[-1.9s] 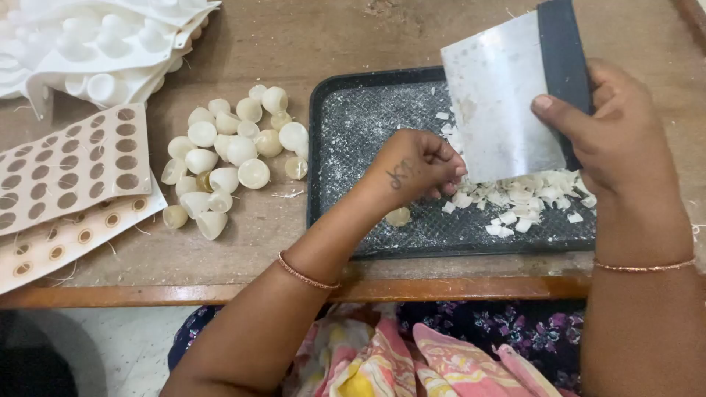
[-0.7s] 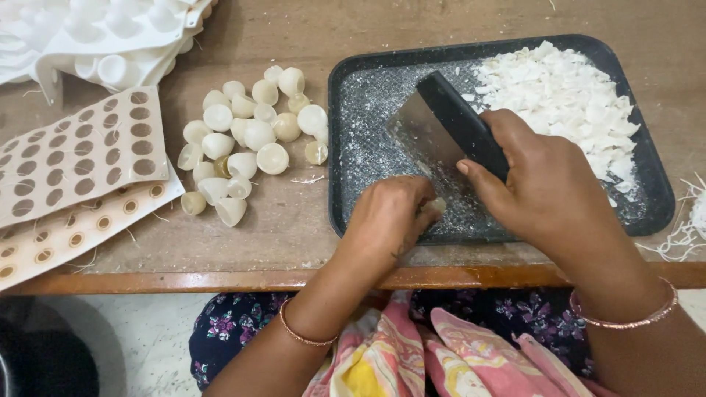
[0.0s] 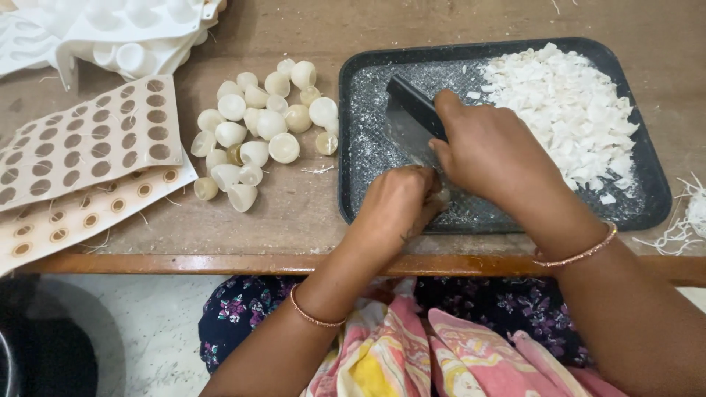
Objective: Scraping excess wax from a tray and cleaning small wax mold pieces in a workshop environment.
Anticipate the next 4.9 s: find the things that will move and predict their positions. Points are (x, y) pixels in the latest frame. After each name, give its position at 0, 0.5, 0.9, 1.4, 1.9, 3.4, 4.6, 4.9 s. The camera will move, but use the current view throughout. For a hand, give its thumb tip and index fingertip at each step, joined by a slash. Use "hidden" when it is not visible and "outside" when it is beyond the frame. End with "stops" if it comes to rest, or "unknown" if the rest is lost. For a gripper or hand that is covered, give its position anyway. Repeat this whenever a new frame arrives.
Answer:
metal bench scraper with black handle: (425, 127) (526, 99) (517, 117) (460, 133) (443, 133) (430, 129) (437, 125) (426, 121)
left hand: (442, 202)/(429, 194) (437, 185)/(427, 183) (431, 188)/(426, 179) (441, 197)/(428, 194) (440, 198)/(425, 195) (447, 200)/(435, 196) stops
right hand: (438, 146)/(454, 120) (537, 115)/(571, 96) (527, 131)/(551, 101) (471, 163)/(496, 123) (463, 164)/(484, 129) (452, 162)/(470, 133) (459, 154)/(479, 116) (445, 149)/(465, 125)

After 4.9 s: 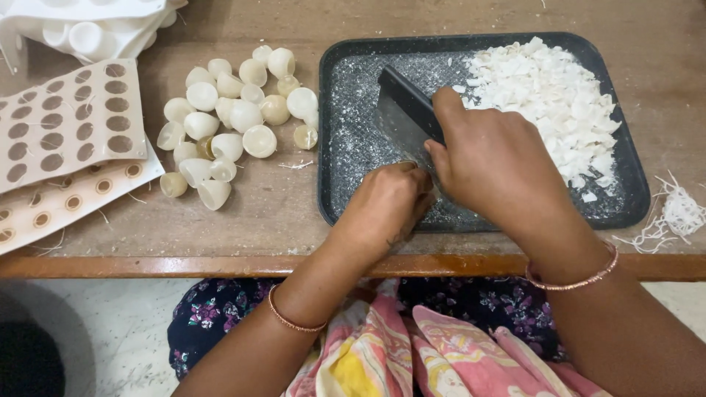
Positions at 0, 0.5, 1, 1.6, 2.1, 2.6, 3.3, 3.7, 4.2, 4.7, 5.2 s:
metal bench scraper with black handle: (413, 117) (401, 115) (420, 111) (390, 119) (492, 129) (470, 129) (447, 141) (438, 141) (412, 132) (433, 126) (443, 123)
small yellowish wax piece: hidden hidden hidden hidden (421, 189) (428, 198) (431, 198) stops
left hand: (433, 197)/(421, 192) (431, 195)/(421, 192) (432, 198)/(422, 193) (430, 202)/(418, 193) (426, 193)/(411, 184) (433, 199)/(425, 190) (432, 199)/(424, 194) (425, 202)/(422, 202) (417, 207)/(420, 205) (424, 205)/(433, 197) (433, 205)/(421, 200)
right hand: (432, 146)/(453, 122) (421, 141)/(439, 118) (436, 130)/(456, 102) (411, 147)/(425, 117) (500, 143)/(523, 114) (486, 145)/(512, 115) (465, 173)/(481, 137) (456, 170)/(472, 127) (430, 156)/(449, 125) (451, 150)/(468, 123) (457, 155)/(478, 117)

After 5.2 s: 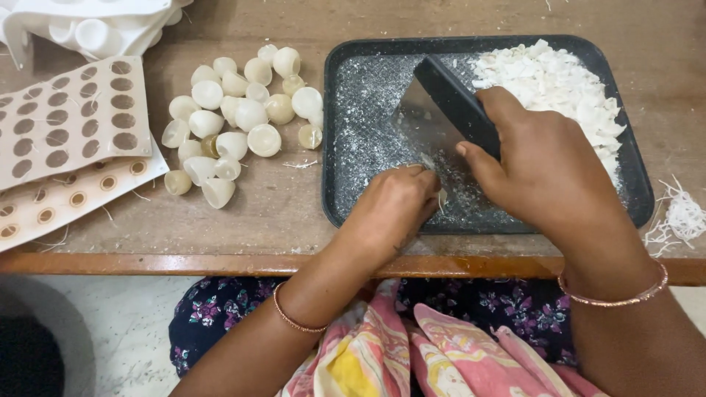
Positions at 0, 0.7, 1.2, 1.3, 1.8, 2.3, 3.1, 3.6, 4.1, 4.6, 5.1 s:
metal bench scraper with black handle: (450, 119) (407, 122) (425, 135) (444, 132) (463, 113) (432, 133) (441, 131) (430, 129) (448, 117) (446, 119) (421, 119)
left hand: (439, 201)/(427, 197) (434, 202)/(426, 193) (437, 201)/(437, 182) (436, 202)/(433, 188) (435, 201)/(437, 194) (424, 204)/(427, 204) (427, 204)/(427, 206) (428, 201)/(427, 202) (426, 201)/(439, 188) (435, 199)/(427, 196) (433, 199)/(429, 191)
right hand: (464, 151)/(486, 114) (426, 148)/(445, 126) (459, 176)/(463, 130) (478, 174)/(475, 114) (487, 166)/(488, 89) (462, 176)/(458, 102) (466, 174)/(458, 103) (463, 173)/(458, 101) (470, 160)/(468, 95) (470, 167)/(475, 93) (443, 158)/(438, 91)

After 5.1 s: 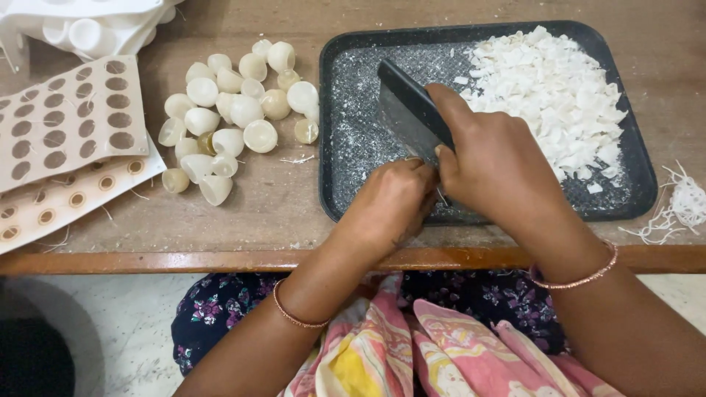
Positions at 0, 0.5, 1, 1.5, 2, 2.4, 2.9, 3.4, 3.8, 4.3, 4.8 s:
metal bench scraper with black handle: (417, 115) (438, 108) (441, 102) (406, 114) (470, 87) (435, 106) (401, 111) (447, 95) (424, 105) (400, 106) (461, 94)
right hand: (440, 152)/(434, 86) (464, 145)/(462, 81) (461, 149)/(466, 79) (435, 156)/(428, 91) (486, 120)/(500, 54) (456, 152)/(462, 78) (430, 146)/(423, 88) (466, 138)/(479, 64) (443, 148)/(447, 79) (429, 144)/(425, 85) (482, 128)/(496, 61)

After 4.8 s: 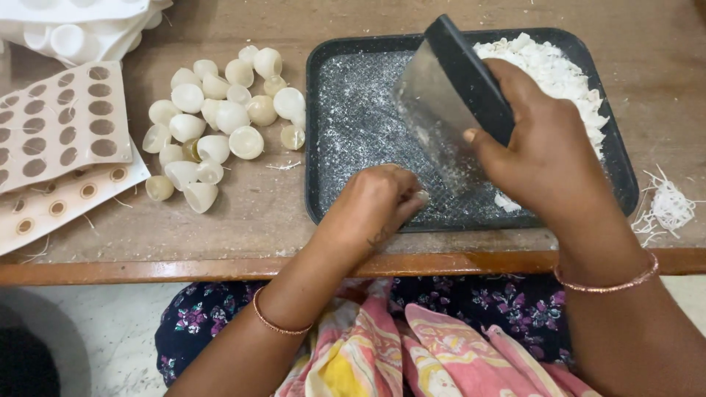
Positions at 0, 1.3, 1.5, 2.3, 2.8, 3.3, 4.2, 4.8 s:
metal bench scraper with black handle: (450, 99) (431, 101) (418, 109) (428, 104) (443, 97) (423, 102) (405, 104) (403, 109)
left hand: (422, 200)/(411, 197) (421, 198)/(416, 193) (423, 196)/(411, 197) (423, 203)/(418, 192) (423, 199)/(428, 186) (409, 197)/(401, 193) stops
right hand: (471, 133)/(484, 67) (449, 146)/(458, 76) (442, 149)/(451, 83) (450, 149)/(459, 80) (457, 148)/(459, 87) (445, 149)/(453, 80) (422, 142)/(419, 84) (426, 152)/(430, 81)

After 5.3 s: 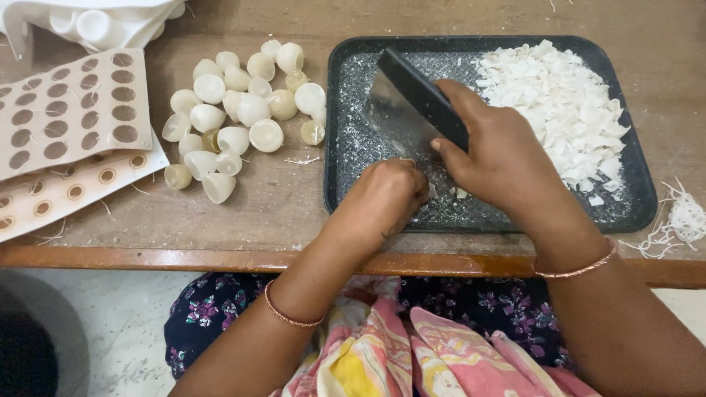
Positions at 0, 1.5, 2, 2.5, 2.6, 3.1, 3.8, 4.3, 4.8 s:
metal bench scraper with black handle: (415, 108) (433, 113) (459, 97) (430, 122) (447, 105) (438, 116) (455, 110) (427, 131) (444, 108)
right hand: (437, 146)/(436, 86) (450, 158)/(452, 96) (469, 143)/(480, 73) (450, 163)/(451, 100) (456, 154)/(467, 85) (459, 165)/(458, 97) (473, 154)/(485, 84) (449, 171)/(444, 108) (458, 150)/(462, 94)

